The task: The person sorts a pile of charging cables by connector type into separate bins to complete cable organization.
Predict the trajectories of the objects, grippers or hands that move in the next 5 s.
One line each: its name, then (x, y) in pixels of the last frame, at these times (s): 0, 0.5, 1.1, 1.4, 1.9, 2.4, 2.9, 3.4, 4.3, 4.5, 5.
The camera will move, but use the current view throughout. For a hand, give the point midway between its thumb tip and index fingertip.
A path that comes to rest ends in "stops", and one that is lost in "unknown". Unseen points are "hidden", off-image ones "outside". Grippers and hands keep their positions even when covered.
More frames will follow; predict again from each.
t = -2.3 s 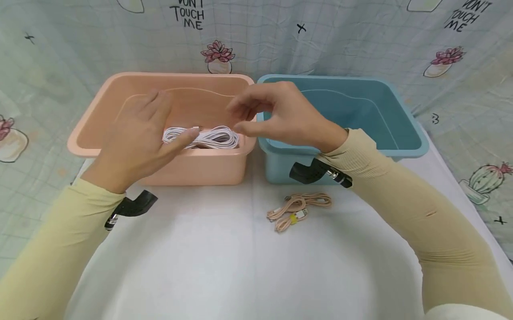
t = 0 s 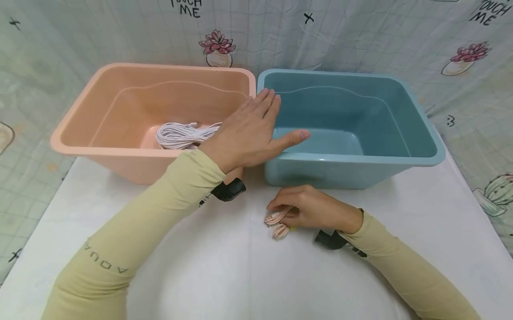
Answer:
pink coiled charging cable: (281, 214) (281, 214) (279, 215) (278, 215) (279, 217) (281, 213) (275, 203) (278, 192) (296, 166) (299, 159) (311, 138)
right hand: (274, 217) (275, 217) (273, 217) (272, 219) (274, 218) (274, 216) (278, 203) (280, 195) (299, 165) (302, 159) (311, 138)

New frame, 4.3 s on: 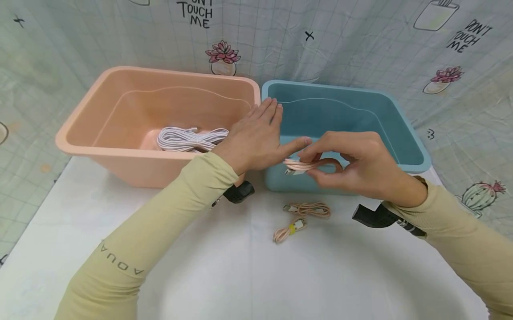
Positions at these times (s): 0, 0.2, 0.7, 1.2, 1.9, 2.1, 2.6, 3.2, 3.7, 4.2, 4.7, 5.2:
pink coiled charging cable: (313, 165) (314, 160) (324, 142) (327, 126) (324, 110) (321, 104) (321, 94) (319, 98) (317, 109) (317, 110) (304, 149) (304, 149)
right hand: (308, 167) (312, 161) (318, 143) (321, 126) (318, 108) (316, 100) (315, 87) (313, 91) (310, 102) stops

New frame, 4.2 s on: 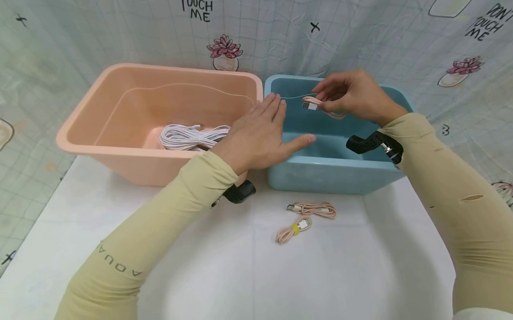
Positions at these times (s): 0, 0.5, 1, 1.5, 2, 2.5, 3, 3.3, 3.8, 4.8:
pink coiled charging cable: (322, 106) (307, 147) stops
right hand: (315, 99) (317, 100) (315, 96) (314, 95) (326, 103) (332, 138) (317, 189) (307, 208) (293, 222) (283, 236)

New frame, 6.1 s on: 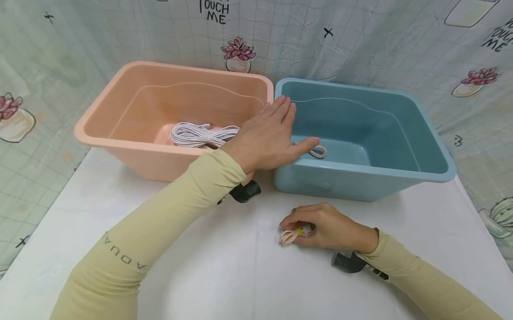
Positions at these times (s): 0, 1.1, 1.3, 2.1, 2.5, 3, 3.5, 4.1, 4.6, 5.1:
pink coiled cable with yellow tie: (297, 233) (297, 226) (298, 223) (310, 212) (322, 194) (331, 168) (335, 140) (335, 118) (330, 106) (327, 102)
right hand: (286, 234) (287, 229) (288, 227) (300, 217) (311, 201) (322, 173) (330, 142) (328, 119) (325, 107) (323, 100)

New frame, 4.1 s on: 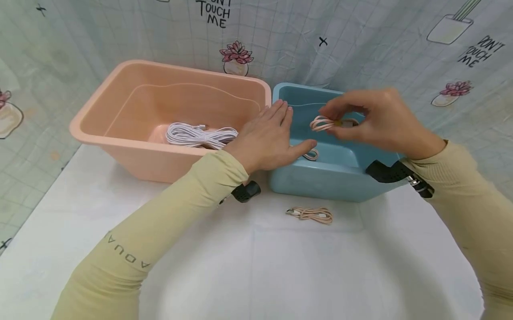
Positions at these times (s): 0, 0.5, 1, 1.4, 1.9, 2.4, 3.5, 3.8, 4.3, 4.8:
pink coiled cable with yellow tie: (334, 124) (329, 112) (325, 108) (323, 108) (323, 115) (311, 148) stops
right hand: (326, 124) (323, 112) (320, 105) (318, 106) (318, 113) (321, 113) (326, 110) (331, 116) (329, 135) (324, 162)

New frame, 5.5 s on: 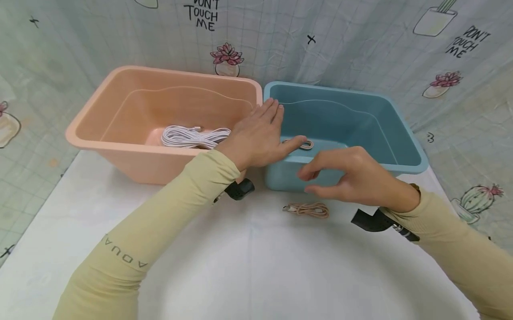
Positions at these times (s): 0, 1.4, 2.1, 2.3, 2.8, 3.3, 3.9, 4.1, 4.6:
right hand: (305, 187) (295, 209) (296, 210) (296, 210) (294, 209) (294, 212) stops

